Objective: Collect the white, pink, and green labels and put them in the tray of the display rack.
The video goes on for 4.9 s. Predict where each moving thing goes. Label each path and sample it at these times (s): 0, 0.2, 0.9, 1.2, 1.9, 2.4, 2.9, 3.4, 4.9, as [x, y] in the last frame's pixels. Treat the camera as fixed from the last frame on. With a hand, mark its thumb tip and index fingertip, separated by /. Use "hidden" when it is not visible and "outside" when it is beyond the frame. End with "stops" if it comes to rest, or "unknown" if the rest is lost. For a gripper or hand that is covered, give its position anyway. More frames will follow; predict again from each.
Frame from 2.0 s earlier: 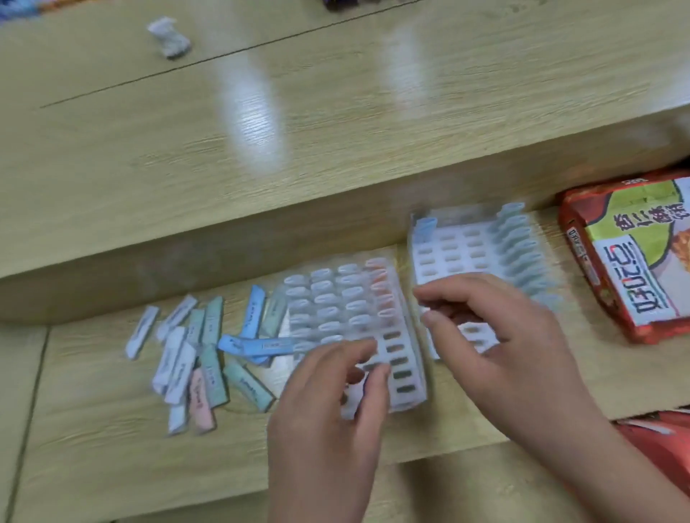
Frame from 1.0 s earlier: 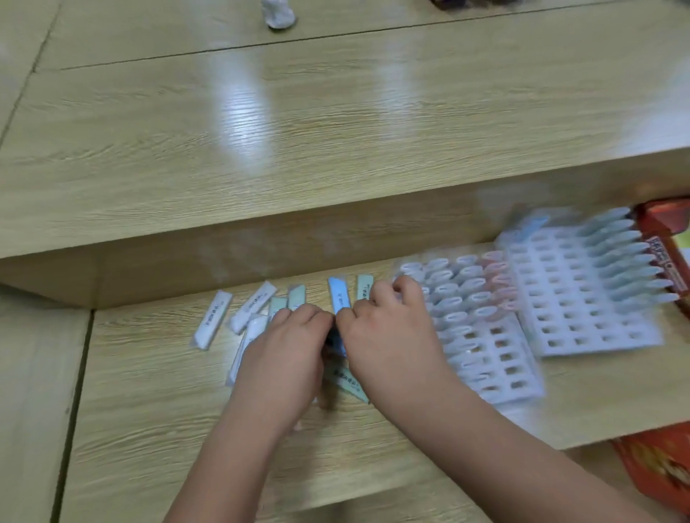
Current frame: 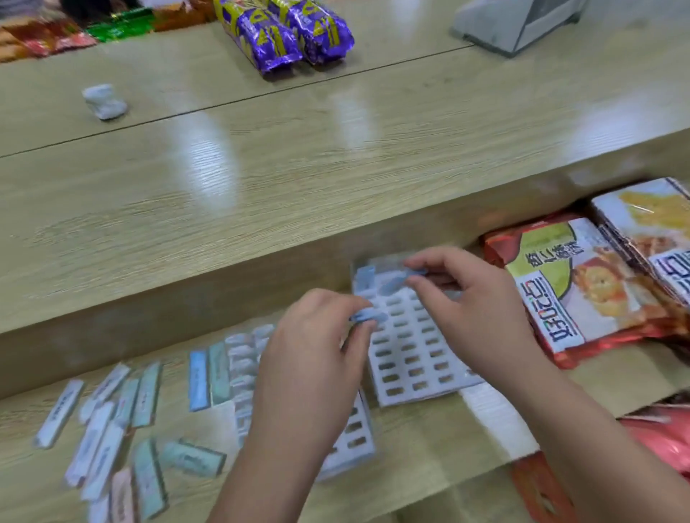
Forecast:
blue label: [368, 316] [373, 307] [367, 303] [369, 297] stops
blue label: [396, 281] [385, 276] [368, 288] [369, 284] stops
green label: [219, 373] [219, 373] [219, 373] [219, 373] [208, 366] [201, 362] [164, 360] [401, 300] [490, 344]
green label: [147, 394] [147, 394] [147, 394] [147, 394] [147, 394] [146, 382] [105, 382] [271, 330] [488, 369]
left hand: [372, 318]/[373, 308] [380, 307]/[377, 297] [358, 319]/[355, 316] [364, 307]/[351, 290] [124, 410]/[114, 388] [154, 389]/[136, 384] [117, 382]/[101, 397] [282, 337]/[282, 327] [481, 373]/[481, 365]
right hand: [409, 279]/[407, 265] [392, 277]/[388, 262] [390, 283]/[368, 276] [401, 280]/[367, 266] [183, 405]/[210, 375] [196, 412]/[223, 384] [134, 370]/[156, 359] [414, 298]/[381, 260] [492, 356]/[499, 340]

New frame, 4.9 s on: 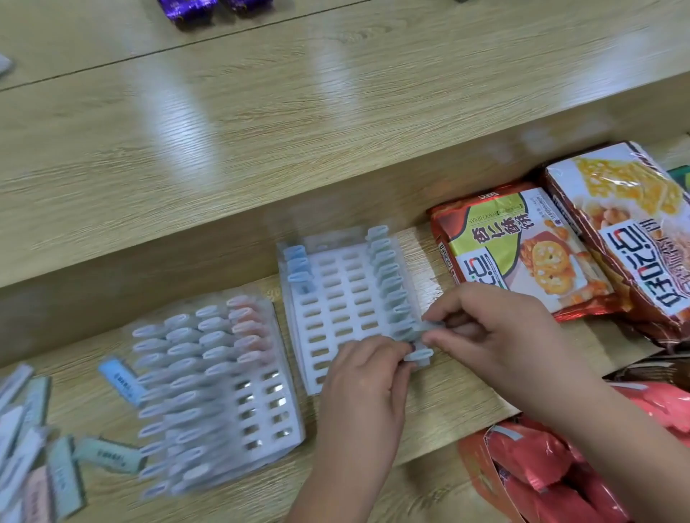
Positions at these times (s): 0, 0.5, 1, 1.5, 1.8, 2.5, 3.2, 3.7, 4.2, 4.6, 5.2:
blue label: [123, 381] [123, 381] [123, 381] [123, 381] [107, 369] [35, 391] [262, 377] [265, 371] [278, 355] [303, 283] [301, 298]
green label: [423, 328] [409, 337] stops
white label: [18, 467] [18, 467] [18, 467] [18, 467] [8, 464] outside [177, 386] [210, 373] [213, 369] stops
left hand: [411, 359]/[414, 349] [402, 361]/[409, 352] [376, 378]/[383, 357] [22, 486]/[22, 457] [5, 469]/outside outside [188, 388]/[176, 382] [200, 388]/[204, 368] [210, 387]/[223, 366] [212, 395]/[229, 379] [213, 379]/[228, 374]
right hand: [423, 341]/[428, 325] [420, 339]/[418, 330] [432, 336]/[421, 326] [26, 432]/[49, 395] [86, 389]/[104, 363] [11, 386]/outside [264, 370]/[256, 357] [270, 364]/[260, 351] [289, 354]/[275, 336] [315, 283]/[308, 274] [306, 297]/[300, 291]

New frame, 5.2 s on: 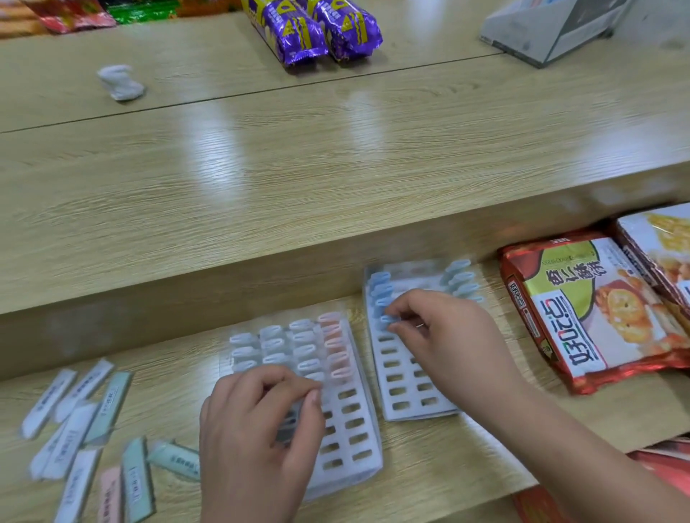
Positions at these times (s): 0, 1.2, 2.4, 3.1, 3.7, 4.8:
green label: [176, 459] [147, 455] [535, 334] [445, 260] [444, 260] [432, 271]
green label: [137, 479] [136, 455] [430, 348] [426, 277] [438, 280] hidden
left hand: [315, 393]/[324, 390] [154, 473]/[122, 465] [435, 350]/[446, 340] [429, 282]/[427, 269] [435, 289]/[436, 279] [209, 358]/[221, 344]
right hand: [392, 322]/[386, 314] [134, 460]/[150, 426] [547, 327]/[548, 318] [454, 259]/[454, 254] [449, 263]/[445, 258] [418, 301]/[400, 291]

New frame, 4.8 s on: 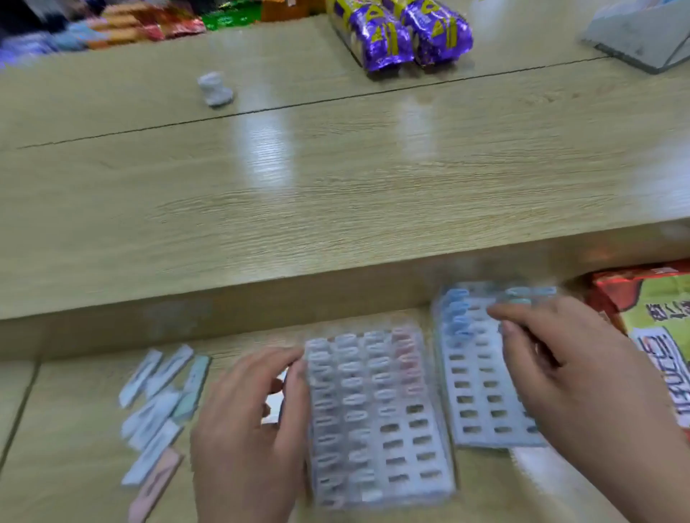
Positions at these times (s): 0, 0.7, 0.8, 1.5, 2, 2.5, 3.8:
green label: [192, 387] [189, 393] [191, 398] [190, 384] [431, 407] [460, 427] [487, 404]
white label: [155, 418] [155, 418] [150, 413] [126, 398] [288, 406] [387, 416] [386, 408]
left hand: [301, 367]/[308, 352] [142, 431]/[136, 408] [149, 427]/[144, 402] [135, 407]/[133, 406] [308, 432]/[291, 389] [386, 422]/[391, 394] [388, 439]/[387, 437]
right hand: [510, 330]/[486, 316] [214, 420]/[183, 392] [213, 418]/[186, 389] [196, 388]/[202, 389] [445, 384]/[416, 345] [466, 419]/[456, 387] [497, 399]/[494, 375]

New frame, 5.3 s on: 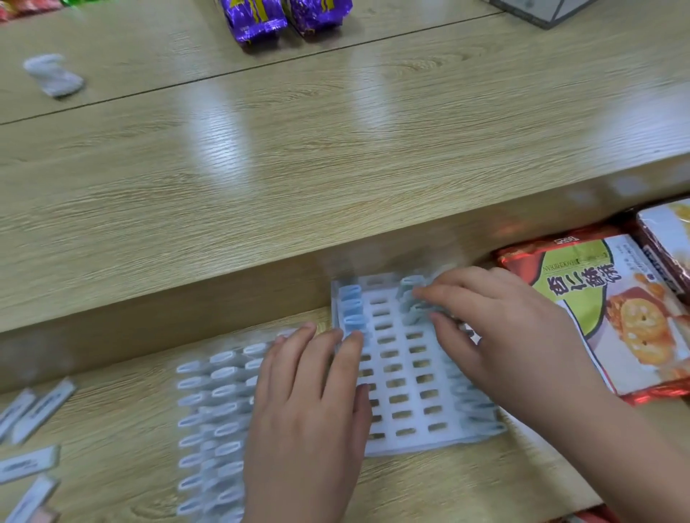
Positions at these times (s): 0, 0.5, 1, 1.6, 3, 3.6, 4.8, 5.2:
pink label: [44, 517] [44, 517] outside outside [313, 420] [313, 412] [306, 426] [308, 418]
white label: [30, 500] [30, 500] [25, 511] outside [245, 486] [275, 454] [240, 484] [249, 478]
left hand: [353, 386]/[350, 342] [132, 494]/[141, 444] outside outside [236, 497]/[246, 471] [287, 466]/[284, 445] [256, 490]/[244, 488] [256, 484]/[251, 478]
right hand: [442, 313]/[422, 293] [184, 446]/[168, 432] outside outside [317, 436]/[325, 434] [335, 425]/[305, 418] [307, 440]/[299, 421] [320, 425]/[314, 417]

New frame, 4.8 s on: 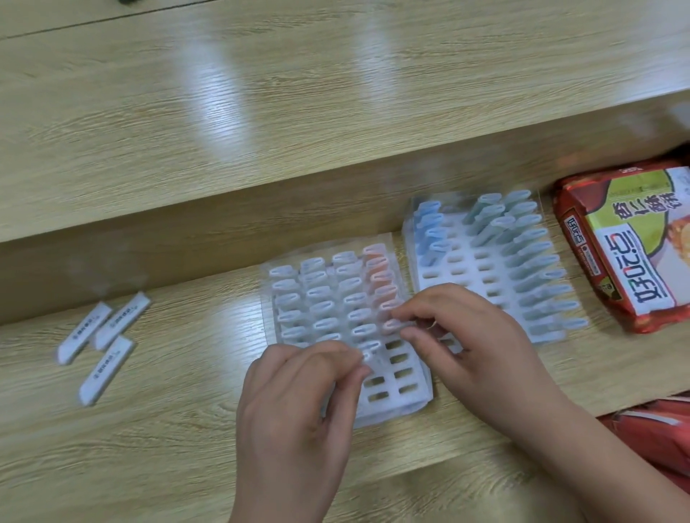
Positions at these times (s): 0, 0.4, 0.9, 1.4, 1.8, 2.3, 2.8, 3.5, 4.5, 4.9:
white label: [368, 348] [370, 348] [370, 348] [364, 362] [364, 362] [364, 362] [364, 362] [364, 362] [364, 362] hidden
white label: [106, 370] [106, 370] [106, 370] [106, 370] [106, 370] [98, 382] [90, 377] [410, 351] [379, 377] [359, 370]
white label: [84, 332] [84, 332] [84, 332] [84, 332] [84, 332] [84, 329] [36, 356] [357, 409] [377, 393] [364, 388]
left hand: [368, 364]/[364, 357] [364, 363]/[360, 357] [364, 364]/[359, 361] [389, 378]/[370, 354] [115, 403]/[105, 355] [67, 362]/[55, 335] [32, 363]/[16, 365] [354, 418]/[354, 406] [380, 404]/[386, 389] [346, 421]/[356, 397]
right hand: [406, 329]/[393, 316] [410, 322]/[403, 315] [411, 321]/[404, 315] [413, 324]/[406, 315] [197, 348]/[190, 331] [106, 402]/[88, 371] [88, 395]/[68, 366] [410, 357]/[410, 352] [407, 371]/[387, 360] [377, 350]/[358, 339]

